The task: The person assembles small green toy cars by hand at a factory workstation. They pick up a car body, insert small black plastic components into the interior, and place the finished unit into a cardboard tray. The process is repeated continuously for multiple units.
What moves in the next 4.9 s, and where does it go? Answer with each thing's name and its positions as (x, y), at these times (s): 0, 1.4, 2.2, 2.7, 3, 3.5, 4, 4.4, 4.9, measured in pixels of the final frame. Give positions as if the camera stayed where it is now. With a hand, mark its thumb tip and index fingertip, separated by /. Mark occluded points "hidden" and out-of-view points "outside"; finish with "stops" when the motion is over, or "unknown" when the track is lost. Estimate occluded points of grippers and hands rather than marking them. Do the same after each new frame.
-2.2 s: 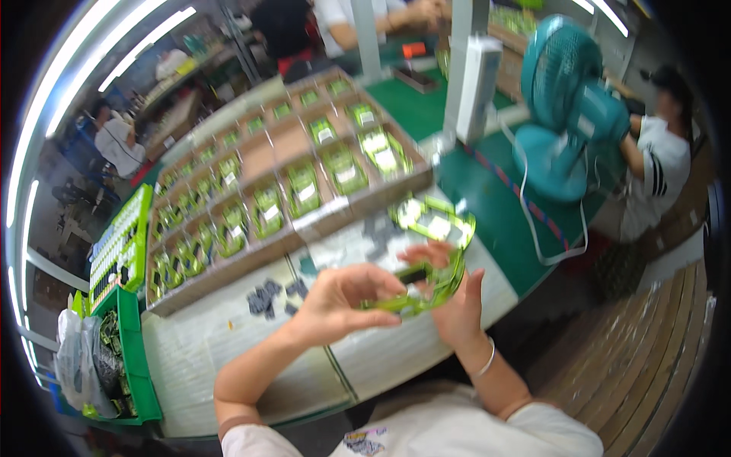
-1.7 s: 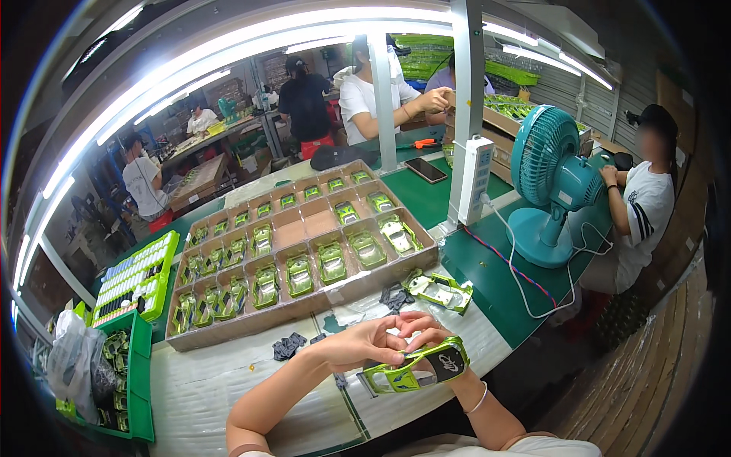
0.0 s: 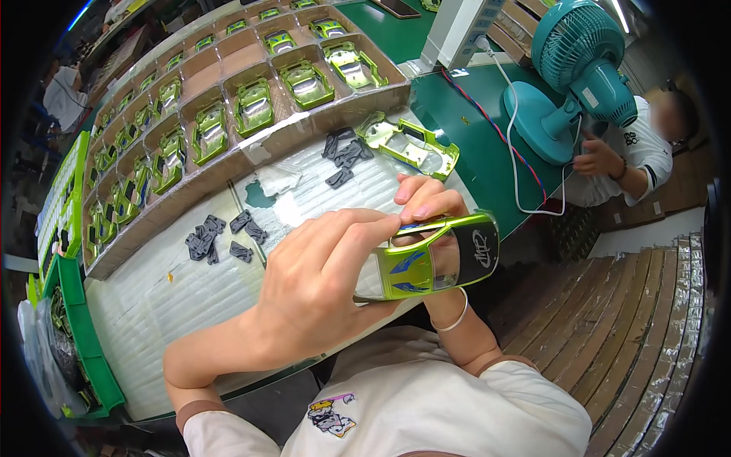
green toy car body: (425, 258) (424, 239) (242, 102) (200, 75) stops
green toy car body: (280, 41) (280, 41) (280, 41) (280, 41) (275, 40) (444, 152) (418, 177) (417, 251) (395, 286)
small black plastic insert: hidden hidden (330, 239) (330, 239) (330, 239) (330, 239) (334, 239) (392, 257) (402, 309)
left hand: (394, 285)/(395, 226) (402, 284)/(391, 210) (211, 80)/(226, 52) (305, 37)/(281, 25) (304, 13)/(287, 4) (431, 119)/(445, 114) (334, 244)/(333, 232) (367, 272)/(376, 255) (366, 319)/(387, 301)
right hand: (387, 242)/(412, 213) (410, 220)/(415, 198) (416, 197)/(417, 181) (417, 195)/(418, 184) (432, 186)/(431, 173) (486, 202)/(432, 140) (461, 175)/(423, 142) (398, 285)/(420, 200) (406, 284)/(406, 259)

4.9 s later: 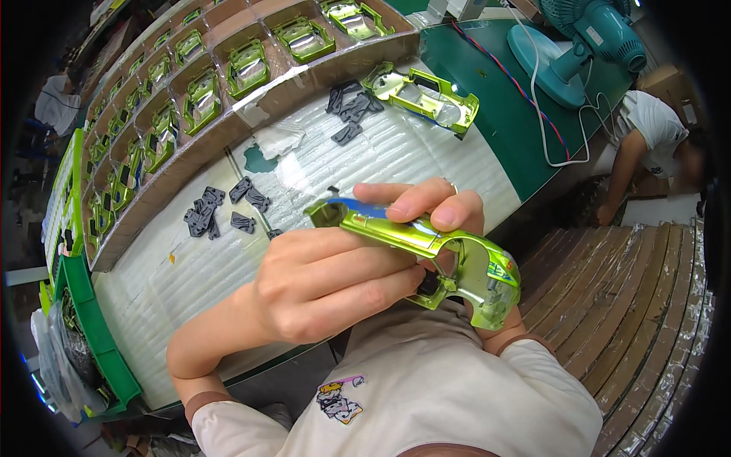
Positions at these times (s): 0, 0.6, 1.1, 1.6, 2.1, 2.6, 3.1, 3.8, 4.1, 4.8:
green toy car body: (417, 251) (425, 251) (419, 243) (430, 234) (433, 244) (401, 183) (462, 131) (424, 157) (385, 188) (385, 187)
small black plastic insert: hidden hidden hidden hidden hidden hidden hidden (242, 175) (357, 184) (344, 157)
left hand: (385, 292)/(409, 271) (388, 292)/(415, 274) (380, 242)/(382, 168) (402, 285)/(402, 202) (405, 293)/(405, 213) (379, 243)/(357, 167) (306, 190)/(299, 174) (234, 180)/(234, 167) (322, 195)/(342, 170) (325, 191)/(336, 179)
right hand: (432, 250)/(432, 221) (416, 270)/(440, 203) (411, 222)/(390, 171) (402, 225)/(430, 189) (385, 241)/(439, 199) (404, 189)/(411, 127) (484, 163)/(492, 100) (407, 205)/(461, 113) (374, 240)/(398, 144) (368, 235)/(395, 151)

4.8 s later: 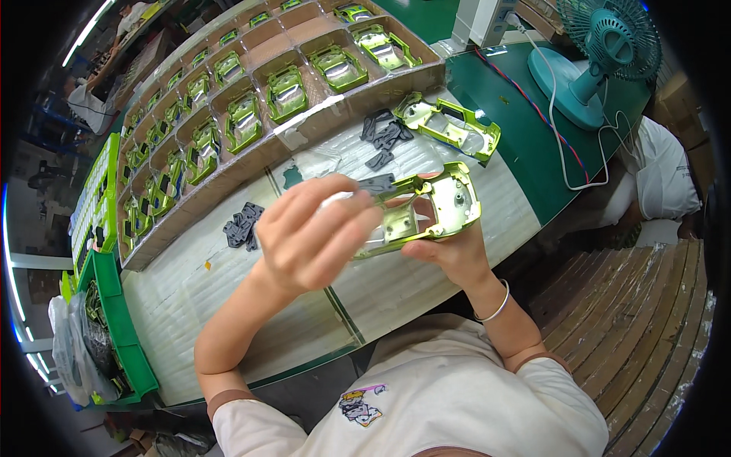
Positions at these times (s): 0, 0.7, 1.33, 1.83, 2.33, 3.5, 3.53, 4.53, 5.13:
green toy car body: (411, 211) (451, 199) (445, 190) (406, 217) (472, 171) (414, 204) (414, 204) (404, 222) (310, 218)
small black plastic insert: (376, 184) (335, 241) (394, 214) (396, 202) hidden (352, 129) stops
left hand: (358, 213)/(368, 203) (315, 242)/(314, 233) (370, 222)/(375, 211) (368, 208)/(366, 200) (358, 158)/(372, 145) (391, 197)/(384, 194) (391, 196)/(384, 193) (389, 192)/(399, 169) (353, 181)/(334, 165)
right hand: (395, 254)/(421, 178) (420, 244)/(489, 165) (418, 230)/(472, 157) (393, 254)/(426, 183) (454, 190)/(503, 153) (393, 244)/(431, 180) (392, 245)/(430, 180) (377, 255)/(406, 183) (367, 215)/(367, 176)

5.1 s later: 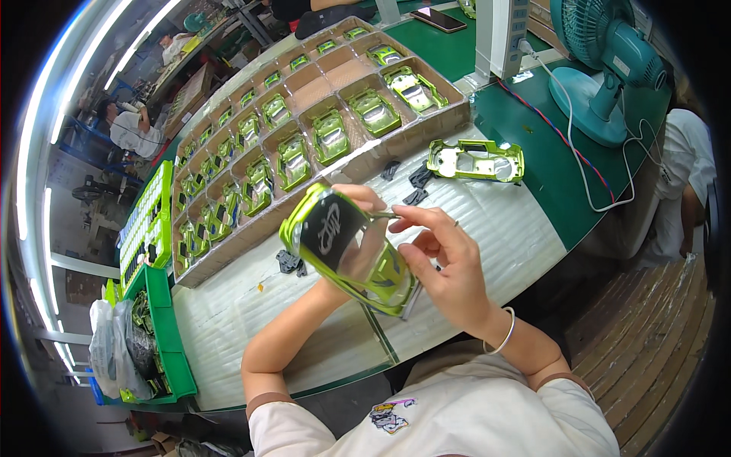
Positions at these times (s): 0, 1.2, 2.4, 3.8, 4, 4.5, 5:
green toy car body: (351, 249) (361, 255) (319, 68) (310, 86) stops
green toy car body: (475, 160) (475, 160) (475, 160) (491, 162) (461, 206) (508, 195) (495, 200)
left hand: (389, 217)/(372, 205) (378, 219)/(370, 207) (334, 82)/(292, 73) (452, 183)/(465, 171) (422, 211)/(439, 203) (415, 238)/(413, 226) (415, 201)/(411, 187)
right hand: (401, 246)/(400, 213) (403, 253)/(417, 201) (435, 240)/(465, 177) (485, 202)/(460, 196) (502, 195)/(448, 187) (518, 217)/(518, 159) (475, 224)/(507, 169)

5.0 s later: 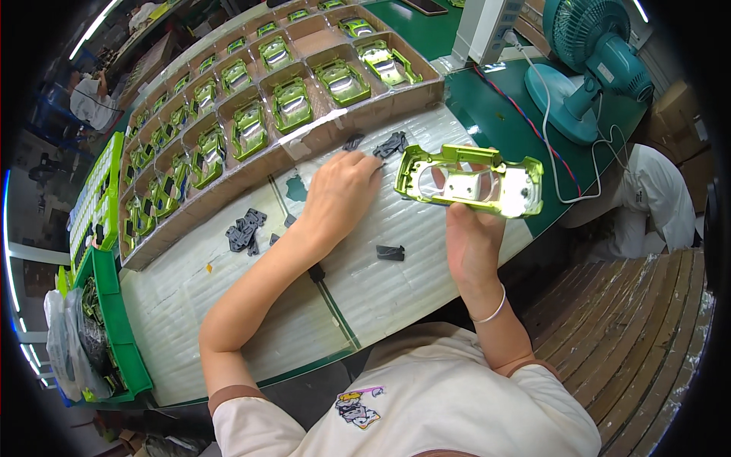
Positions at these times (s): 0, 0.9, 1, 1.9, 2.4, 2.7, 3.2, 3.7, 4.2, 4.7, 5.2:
green toy car body: (469, 181) (419, 212) (419, 211) (382, 215) (357, 231) (348, 223) (358, 246) (370, 256) (373, 228) (360, 216) (368, 201)
small black plastic insert: (392, 178) (416, 193) (416, 193) hidden hidden hidden hidden hidden hidden hidden hidden
left hand: (378, 177)/(374, 163) (401, 203)/(397, 198) (401, 203)/(395, 198) (386, 206)/(405, 169) (367, 216)/(365, 196) (374, 195)/(362, 179) (388, 227)/(378, 208) (401, 237)/(404, 213) (381, 263)/(409, 167) (404, 243)/(392, 174) (399, 229)/(378, 186)
right hand: (448, 203)/(482, 151) (385, 257)/(411, 192) (385, 257)/(411, 191) (369, 254)/(407, 184) (369, 256)/(414, 194) (358, 263)/(406, 193) (393, 228)/(401, 208) (406, 228)/(415, 212) (412, 220)/(428, 205) (407, 211)/(413, 191) (407, 201)/(410, 177)

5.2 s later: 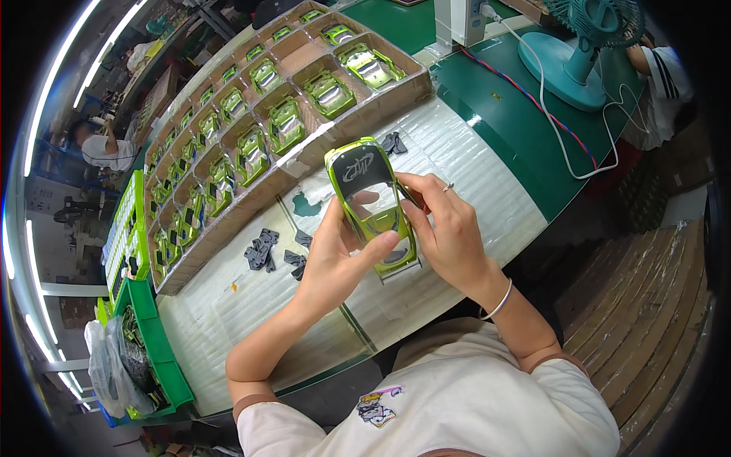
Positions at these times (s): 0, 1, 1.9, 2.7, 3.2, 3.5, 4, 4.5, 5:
green toy car body: (372, 207) (382, 224) (370, 208) (425, 181) (333, 82) (301, 54) stops
green toy car body: (338, 34) (338, 34) (338, 34) (338, 34) (338, 34) (330, 27) (317, 14) (468, 161) (449, 185)
small black plastic insert: hidden hidden hidden hidden (395, 257) (395, 257) (395, 257) (395, 257) (397, 235)
left hand: (394, 234)/(373, 193) (407, 247)/(381, 206) (376, 215)/(365, 179) (424, 244)/(384, 149) (307, 37)/(277, 43) (357, 32)/(326, 27) (314, 10)/(292, 14) (391, 188)/(384, 152) (385, 249)/(377, 243)
right hand: (403, 204)/(402, 180) (410, 210)/(409, 202) (410, 210)/(406, 171) (416, 227)/(413, 156) (407, 223)/(404, 174) (410, 228)/(399, 186) (429, 199)/(425, 161) (467, 166)/(465, 133) (418, 229)/(449, 141)

